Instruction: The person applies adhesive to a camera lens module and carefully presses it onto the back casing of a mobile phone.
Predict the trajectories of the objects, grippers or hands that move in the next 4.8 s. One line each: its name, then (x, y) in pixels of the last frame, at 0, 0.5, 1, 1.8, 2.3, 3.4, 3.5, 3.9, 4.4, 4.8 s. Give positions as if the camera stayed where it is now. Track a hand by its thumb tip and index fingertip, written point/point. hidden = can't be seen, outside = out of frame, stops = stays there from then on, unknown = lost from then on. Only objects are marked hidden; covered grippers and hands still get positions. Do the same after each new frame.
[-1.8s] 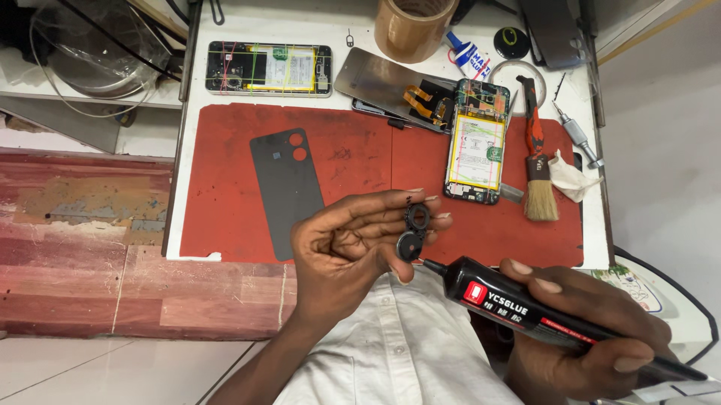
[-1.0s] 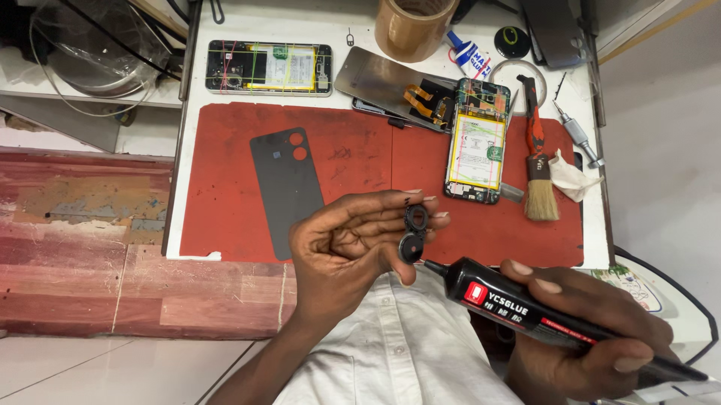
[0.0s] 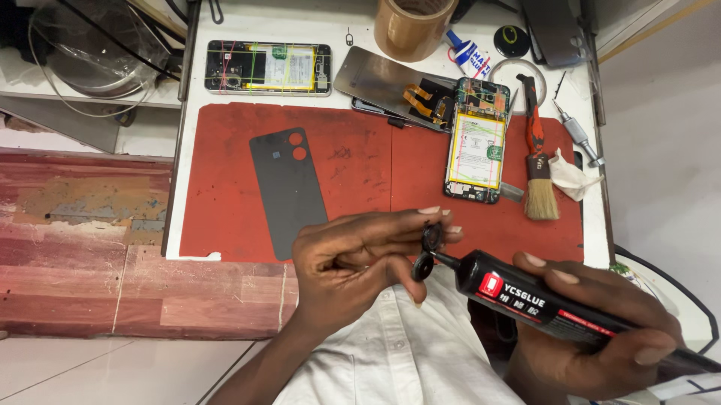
black dual camera lens module: (428, 251) (434, 269) (439, 275) (429, 254) (423, 249) (424, 248) (424, 248) (421, 243) (418, 241) (410, 234)
black YCSGLUE glue tube: (566, 311) (575, 318) (577, 322) (578, 325) (558, 330) (557, 343) (557, 343) (557, 340) (551, 336) (547, 334)
left hand: (412, 248)/(423, 207) (420, 266)/(434, 224) (426, 268)/(441, 233) (425, 264)/(421, 217) (428, 266)/(409, 215) (432, 284)/(405, 216) (432, 286)/(407, 215) (429, 282)/(402, 213) (421, 262)/(401, 205) (408, 242)/(395, 195)
right hand: (650, 353)/(595, 279) (676, 365)/(602, 283) (691, 371)/(594, 287) (597, 326)/(689, 334) (636, 366)/(557, 292) (663, 371)/(561, 296) (653, 364)/(568, 299) (659, 376)/(565, 300) (641, 373)/(560, 293) (631, 363)/(551, 294)

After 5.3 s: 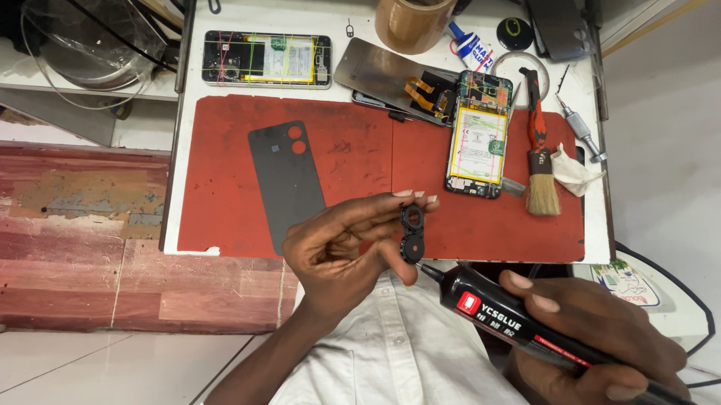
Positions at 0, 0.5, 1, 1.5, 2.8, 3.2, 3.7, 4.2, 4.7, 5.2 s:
black dual camera lens module: (412, 233) (412, 235) (407, 240) (364, 213) (389, 248) (401, 260) (403, 263) stops
black YCSGLUE glue tube: (548, 334) (546, 332) (489, 187) (371, 186) (358, 200) (372, 209) (374, 210) stops
small black glue cap: (398, 116) (398, 116) (398, 116) (398, 116) (387, 140) (426, 150) (427, 157) (427, 157) (427, 158) (431, 163)
left hand: (405, 236)/(398, 193) (402, 241)/(398, 195) (374, 272)/(412, 206) (334, 248)/(367, 172) (382, 277)/(392, 220) (386, 295)/(403, 234) (389, 294)/(406, 237) stops
right hand: (622, 363)/(554, 290) (622, 367)/(562, 289) (556, 201)/(505, 170) (404, 230)/(394, 199) (394, 149)/(388, 128) (440, 156)/(428, 129) (436, 164)/(430, 138) (436, 162)/(429, 136) (436, 163)/(429, 140) (431, 170)/(436, 145)

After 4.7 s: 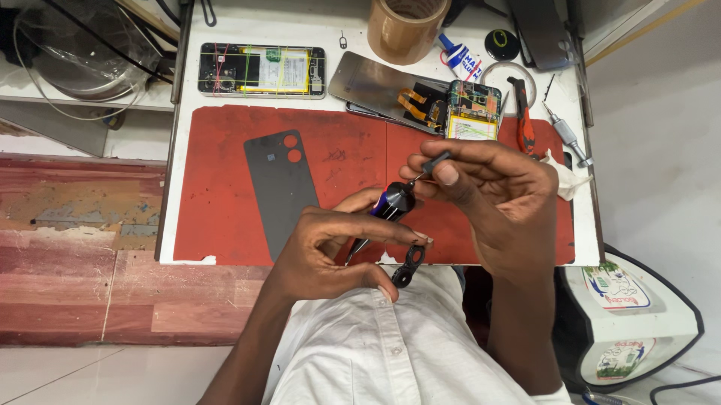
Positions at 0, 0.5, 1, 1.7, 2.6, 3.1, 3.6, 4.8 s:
black dual camera lens module: (409, 267) (408, 268) (407, 269) (407, 269) (356, 203) (399, 238) (416, 233) (352, 239)
black YCSGLUE glue tube: (384, 214) (384, 216) (384, 217) (386, 217) (403, 184) (389, 158) stops
small black glue cap: (435, 162) (438, 167) (436, 173) (422, 189) (385, 123) stops
left hand: (393, 296)/(410, 241) (394, 296)/(409, 242) (394, 297)/(409, 242) (390, 301)/(407, 240) (351, 210)/(342, 170) (396, 239)/(394, 208) (376, 234)/(364, 166) (249, 144)/(253, 132)
right hand: (441, 167)/(433, 145) (436, 174)/(440, 150) (438, 180)/(427, 162) (429, 191)/(417, 170) (416, 199)/(418, 181) (420, 243)/(383, 241) (437, 238)/(412, 232) (362, 244)/(345, 239)

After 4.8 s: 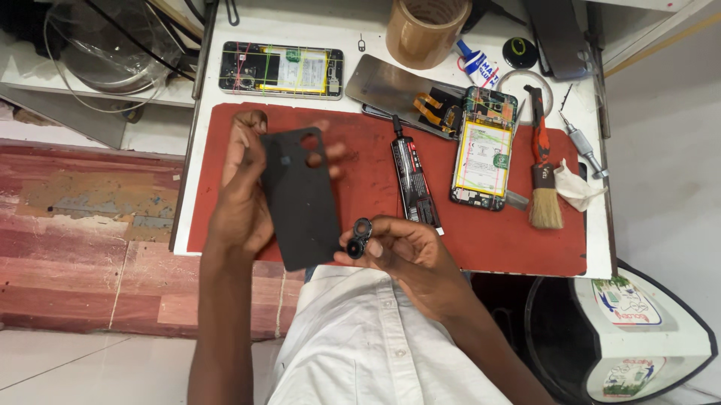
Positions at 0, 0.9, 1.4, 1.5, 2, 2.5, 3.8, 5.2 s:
black dual camera lens module: (359, 239) (374, 176) (366, 176) (366, 176) (367, 178) (364, 182) (375, 196) (384, 188)
phone back casing: (301, 199) (356, 218) (353, 220) (353, 220) (358, 221) (359, 226) (367, 236) (375, 237)
left hand: (263, 140)/(266, 128) (286, 170)/(358, 130) (291, 173)/(357, 133) (298, 172)/(356, 132) (295, 176)/(350, 134) (290, 192)/(333, 130) (364, 182)/(343, 161) (369, 185)/(293, 184)
right hand: (370, 244)/(353, 239) (377, 198)/(390, 173) (366, 194)/(381, 171) (365, 193)/(379, 170) (371, 196)/(381, 160) (370, 195)/(377, 167) (388, 218)/(406, 157) (387, 207)/(377, 195)

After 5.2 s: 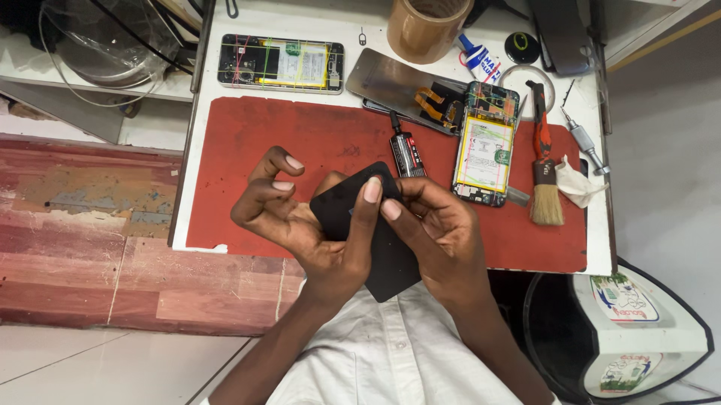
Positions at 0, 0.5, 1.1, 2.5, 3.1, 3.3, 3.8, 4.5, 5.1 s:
black dual camera lens module: (386, 187) (390, 178) (386, 176) (398, 186) (422, 218) (422, 219) (413, 213) (401, 205) (405, 190)
phone back casing: (377, 236) (385, 231) (385, 229) (390, 229) (376, 244) (376, 246) (371, 255) (372, 241) (379, 241)
left hand: (371, 184)/(295, 183) (374, 179)/(313, 152) (379, 180)/(305, 159) (390, 196)/(318, 173) (414, 231)/(345, 214) (410, 228)/(344, 216) (411, 235)/(356, 223) (390, 211)/(329, 189) (397, 204)/(335, 156)
right hand: (389, 207)/(378, 194) (405, 191)/(396, 191) (406, 191)/(394, 187) (413, 205)/(423, 185) (429, 219)/(443, 210) (430, 223)/(443, 203) (419, 225)/(433, 208) (416, 211)/(414, 182) (416, 201)/(416, 171)

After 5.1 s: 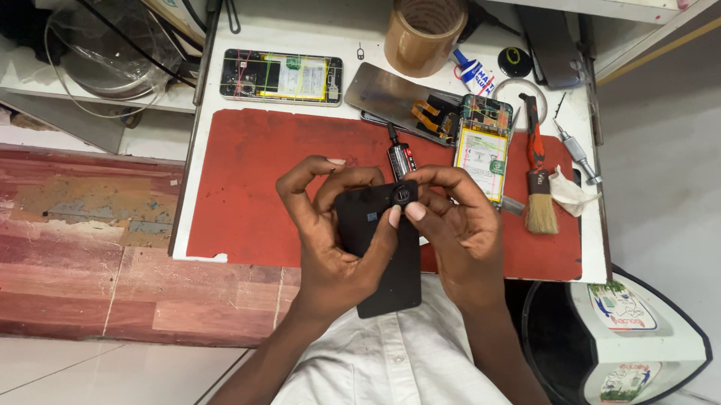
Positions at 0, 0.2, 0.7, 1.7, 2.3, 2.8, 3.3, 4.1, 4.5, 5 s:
black dual camera lens module: (402, 198) (405, 197) (405, 196) (391, 187) (388, 191) (404, 193) (418, 194) (466, 192) (460, 197) (441, 186)
phone back casing: (377, 247) (378, 246) (379, 241) (370, 239) (371, 239) (383, 240) (392, 246) (482, 254) (481, 257) (396, 218)
left hand: (395, 212)/(334, 166) (397, 212)/(338, 169) (402, 212)/(342, 160) (378, 193)/(328, 143) (360, 185)/(320, 149) (358, 224)/(317, 184) (363, 244)/(318, 208) (420, 281)/(412, 231) (449, 269)/(458, 230) (420, 223)/(405, 196)
right hand: (413, 208)/(413, 180) (415, 205)/(415, 180) (415, 197)/(415, 180) (408, 197)/(411, 156) (391, 202)/(402, 161) (401, 203)/(412, 179) (414, 206)/(428, 183) (499, 197)/(460, 169) (484, 199)/(451, 169) (444, 197)/(459, 177)

